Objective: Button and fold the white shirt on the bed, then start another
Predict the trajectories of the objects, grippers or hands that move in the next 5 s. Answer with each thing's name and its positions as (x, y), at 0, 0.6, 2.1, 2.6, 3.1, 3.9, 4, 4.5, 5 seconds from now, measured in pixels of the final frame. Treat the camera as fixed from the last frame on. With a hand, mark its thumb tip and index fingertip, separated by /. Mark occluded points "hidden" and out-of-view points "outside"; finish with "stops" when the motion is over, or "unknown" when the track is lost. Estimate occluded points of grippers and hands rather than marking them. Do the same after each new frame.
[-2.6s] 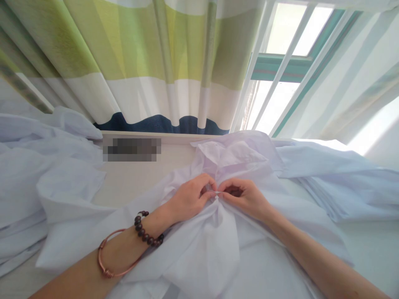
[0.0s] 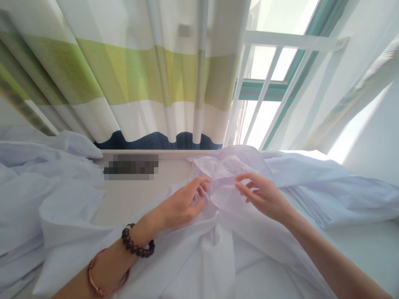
white button-up shirt: (218, 228) (219, 233) (215, 219) (214, 217) (218, 219) (214, 213) (215, 213) (214, 216) (215, 213)
left hand: (202, 196)/(208, 184) (181, 207)/(172, 202) (195, 149)/(183, 136) (202, 173)/(198, 167) (201, 156)/(197, 153) (199, 157)/(189, 150) (196, 157)/(188, 150) (199, 160)/(196, 160) (190, 155)/(187, 150)
right hand: (238, 183)/(237, 182) (276, 205)/(279, 207) (234, 160)/(243, 137) (240, 185)/(248, 172) unknown

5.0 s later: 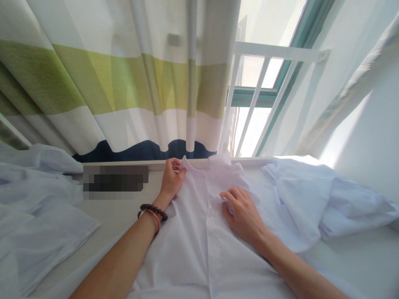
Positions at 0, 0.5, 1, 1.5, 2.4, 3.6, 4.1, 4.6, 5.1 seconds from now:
white button-up shirt: (212, 234) (214, 236) (213, 238) (211, 242) (217, 243) (219, 246) (223, 250) (225, 250) (216, 247)
left hand: (184, 167)/(180, 162) (204, 192)/(208, 186) (201, 186)/(201, 176) (202, 208)/(201, 206) (210, 194)/(207, 197) (203, 209)/(197, 213) (201, 219)/(196, 222) (215, 272)/(201, 263) (215, 233)/(214, 232)
right hand: (226, 203)/(219, 200) (232, 200)/(231, 205) (223, 210)/(219, 205) (224, 187)/(222, 186) (236, 201)/(235, 203) (239, 241)/(251, 244) (242, 230)/(237, 228) (235, 248)/(231, 242) (228, 235)/(224, 233)

